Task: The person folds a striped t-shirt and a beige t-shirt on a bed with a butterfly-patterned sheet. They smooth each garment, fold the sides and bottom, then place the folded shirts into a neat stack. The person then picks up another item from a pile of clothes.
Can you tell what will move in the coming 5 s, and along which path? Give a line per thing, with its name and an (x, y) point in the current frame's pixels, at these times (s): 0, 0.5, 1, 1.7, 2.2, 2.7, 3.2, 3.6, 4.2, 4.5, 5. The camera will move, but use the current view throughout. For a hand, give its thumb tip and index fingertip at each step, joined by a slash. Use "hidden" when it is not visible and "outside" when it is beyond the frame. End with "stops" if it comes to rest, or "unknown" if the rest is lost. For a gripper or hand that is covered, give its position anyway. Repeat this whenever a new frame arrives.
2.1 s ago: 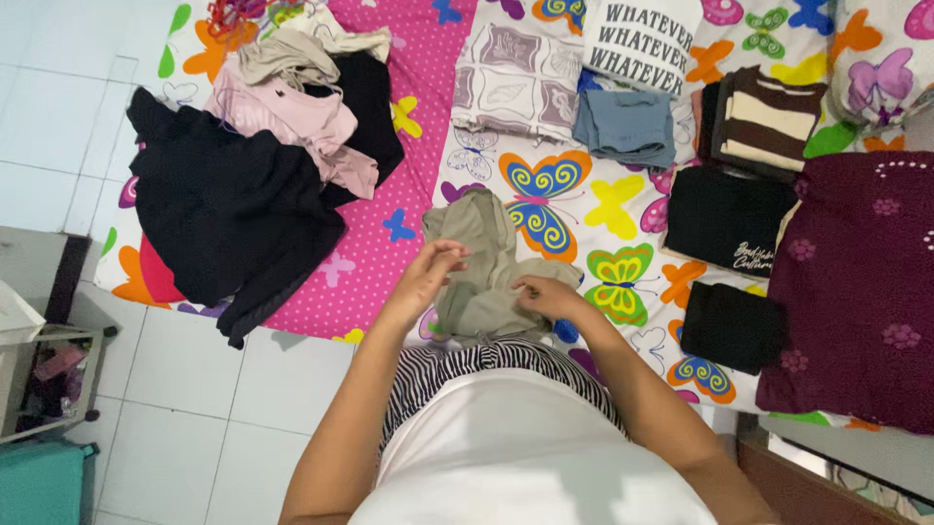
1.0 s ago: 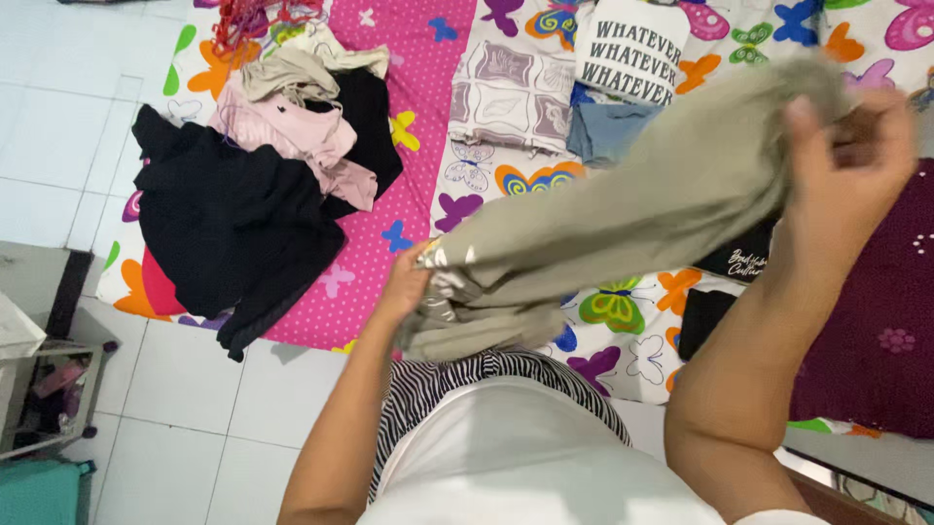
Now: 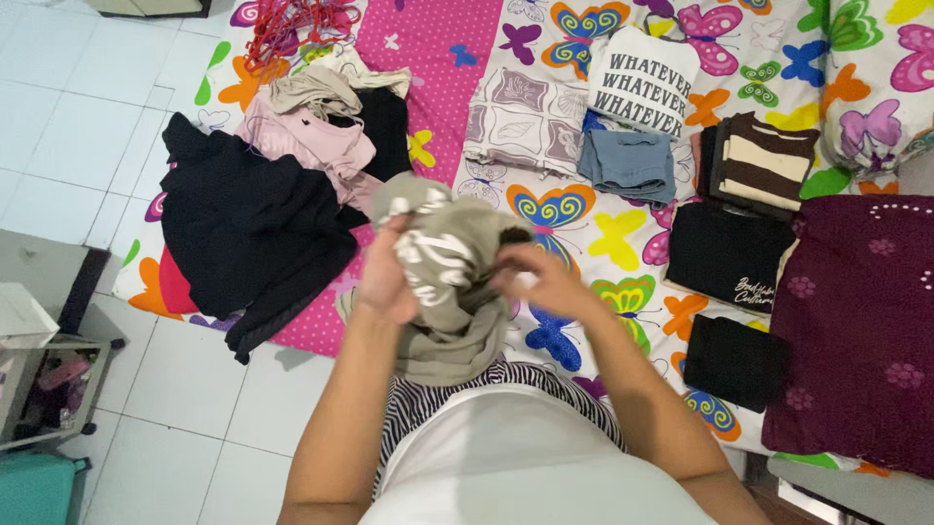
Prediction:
beige printed t-shirt: (445, 284) (410, 277) (501, 298) (500, 274) (522, 305) (495, 289) (520, 273) (472, 258) (494, 251) (511, 265) (588, 353)
left hand: (401, 211)/(443, 204) (289, 252)/(283, 264) (478, 263)/(487, 255) (499, 252)/(521, 253) (565, 331)/(578, 341) (419, 230)/(440, 232) (391, 226)/(420, 204) (416, 243)/(444, 204) (417, 260)/(450, 220) (408, 246)/(454, 225) (411, 318)/(451, 278)
right hand: (509, 286)/(506, 260) (524, 258)/(536, 270) (492, 302)/(530, 262) (508, 295)/(512, 281) (492, 296)/(491, 270) (551, 307)/(540, 276) (709, 275)/(696, 280) (480, 325)/(479, 338) (562, 235)/(527, 224) (622, 255)/(582, 237) (852, 429)/(833, 377)

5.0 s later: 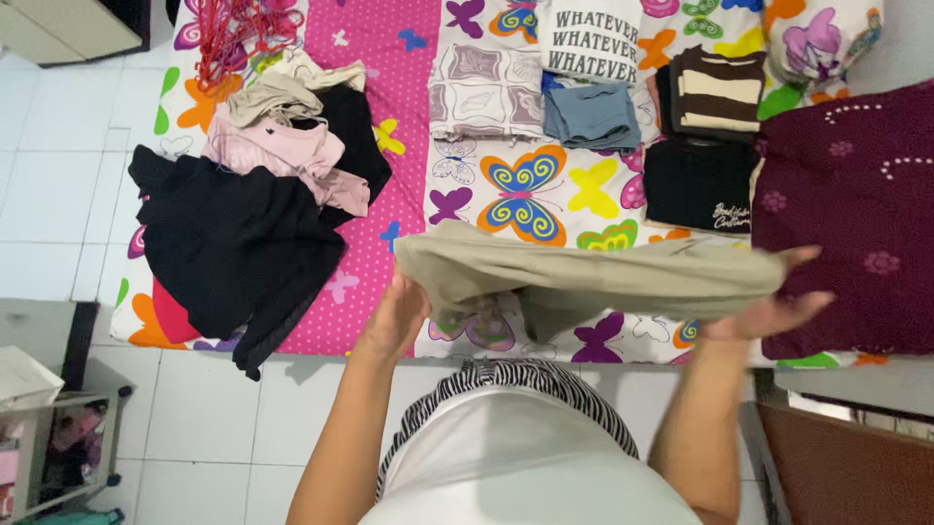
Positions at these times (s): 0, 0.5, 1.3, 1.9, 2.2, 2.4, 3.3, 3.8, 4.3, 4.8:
beige printed t-shirt: (569, 280) (587, 358) (732, 313) (796, 251) (750, 236) (733, 233) (737, 230) (716, 233) (726, 236) (751, 242)
left hand: (392, 275)/(427, 237) (509, 425)/(521, 365) (596, 315)/(582, 293) (639, 253)/(630, 235) (638, 263)/(614, 241) (628, 269)/(612, 233) (620, 230)/(618, 234) (601, 208)/(604, 215) (624, 207)/(631, 210) (653, 210)/(661, 212)
right hand: (823, 300)/(798, 255) (828, 386)/(829, 352) (895, 268)/(891, 280) (921, 162)/(910, 168) (893, 124)/(881, 134) (868, 122)/(859, 129) (852, 99)/(843, 108) (841, 93)/(829, 103) (828, 128)/(829, 109) (909, 170)/(858, 136)

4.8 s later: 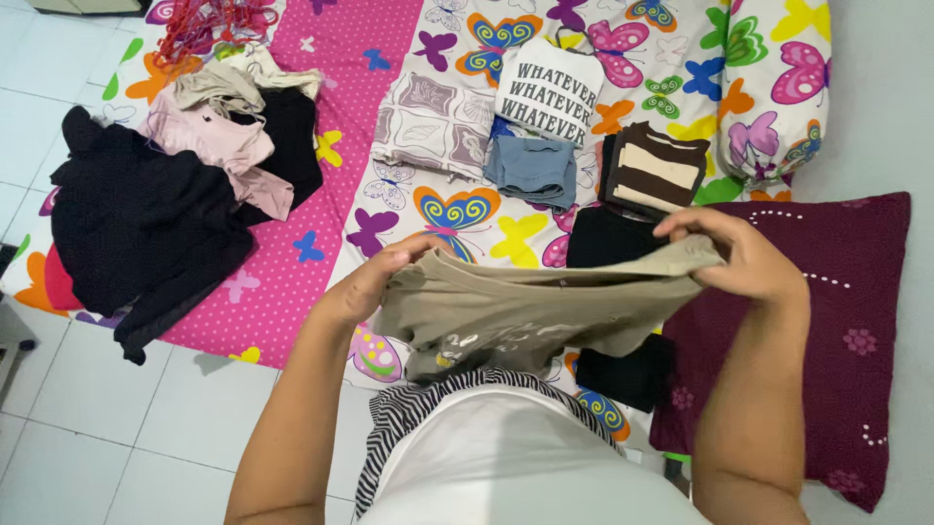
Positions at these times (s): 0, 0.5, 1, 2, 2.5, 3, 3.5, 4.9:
beige printed t-shirt: (533, 309) (541, 316) (467, 270) (484, 309) (487, 308) (495, 288) (427, 279) (241, 340)
left hand: (409, 257)/(450, 262) (442, 287)/(460, 267) (348, 190)/(334, 182) (447, 276)/(445, 270) (448, 323)/(446, 313) (429, 322)/(423, 291) (368, 302)/(362, 286) outside/(87, 280)
right hand: (700, 274)/(664, 232) (709, 268)/(681, 242) (638, 244)/(638, 239) (528, 335)/(534, 323) (492, 310)/(500, 288) (460, 285)/(462, 281) (407, 313)/(417, 291) (361, 341)/(362, 339)

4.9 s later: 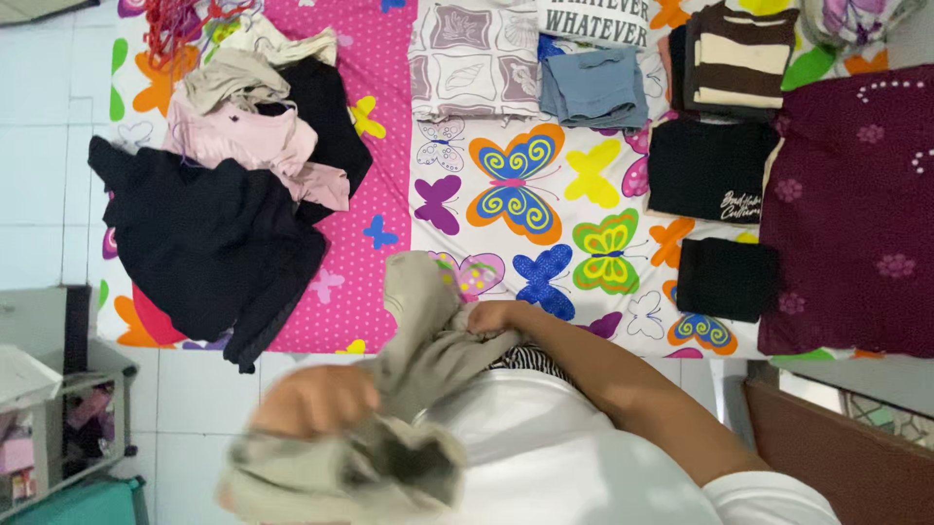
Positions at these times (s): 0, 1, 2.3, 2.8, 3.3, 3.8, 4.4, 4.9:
beige printed t-shirt: (394, 382) (450, 249) (521, 239) (545, 42) (529, 245) (525, 239) (507, 222) (500, 202)
left hand: (260, 496)/(332, 432) (223, 205)/(224, 177) (334, 120)/(337, 129) (175, 62)/(170, 34) (401, 357)/(396, 352) (464, 235)/(452, 215) (402, 142)/(398, 149) (396, 114)/(390, 115)
right hand: (468, 330)/(464, 327) (796, 206)/(779, 210) (763, 158)/(757, 156) unknown

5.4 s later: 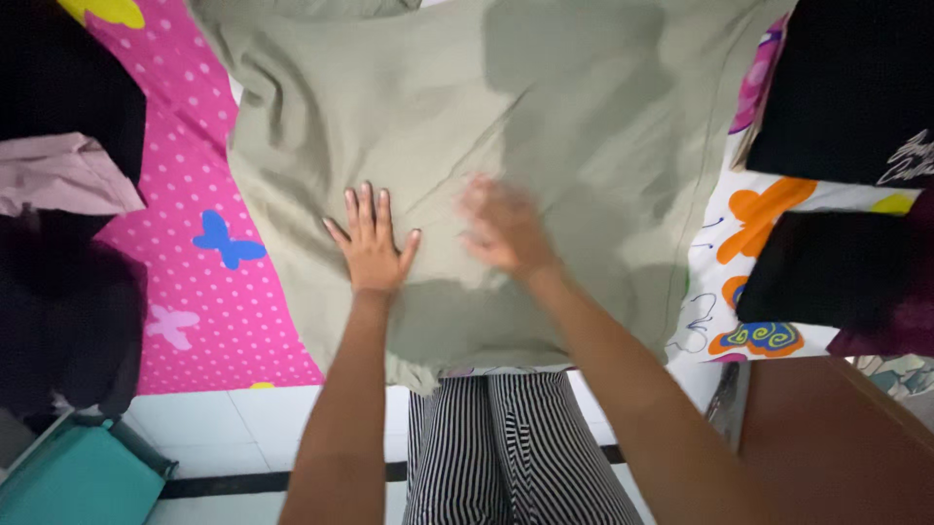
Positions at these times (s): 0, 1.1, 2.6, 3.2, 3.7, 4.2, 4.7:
beige printed t-shirt: (489, 175) (502, 162) (495, 236) (496, 233) (495, 225) (454, 214) (396, 222)
left hand: (416, 226)/(385, 182) (277, 263)/(294, 248) (329, 287)/(329, 250) (311, 210)/(304, 191) (359, 338)/(315, 318) (349, 357)/(329, 351) (316, 367)/(307, 360)
right hand: (483, 227)/(480, 188) (758, 239)/(737, 222) (520, 271)/(510, 239) (445, 210)/(462, 190) (419, 238)/(394, 199) (326, 233)/(301, 209) (288, 214)/(273, 185)

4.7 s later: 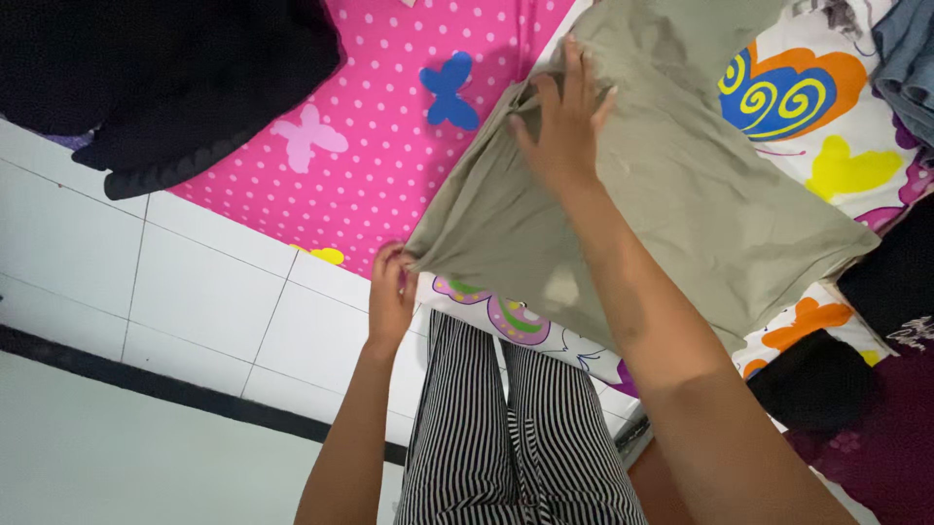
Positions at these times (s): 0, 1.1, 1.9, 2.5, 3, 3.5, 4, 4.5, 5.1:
beige printed t-shirt: (628, 197) (652, 237) (684, 244) (647, 287) (647, 290) (622, 295) (633, 299) (623, 283) (621, 278)
left hand: (416, 272)/(410, 260) (414, 264)/(406, 258) (644, 6)/outside (471, 228)/(488, 215) (497, 224)/(504, 205) (461, 299)/(460, 291) (535, 94)/(521, 101) (525, 89)/(515, 96) (528, 128)/(504, 116)
right hand: (515, 122)/(532, 88) (636, 313)/(651, 313) (888, 264)/(927, 249) (780, 358)/(791, 353) (577, 214)/(607, 175) (532, 362)/(529, 346) (522, 264)/(539, 238) (594, 251)/(582, 258) (545, 275)/(541, 273)

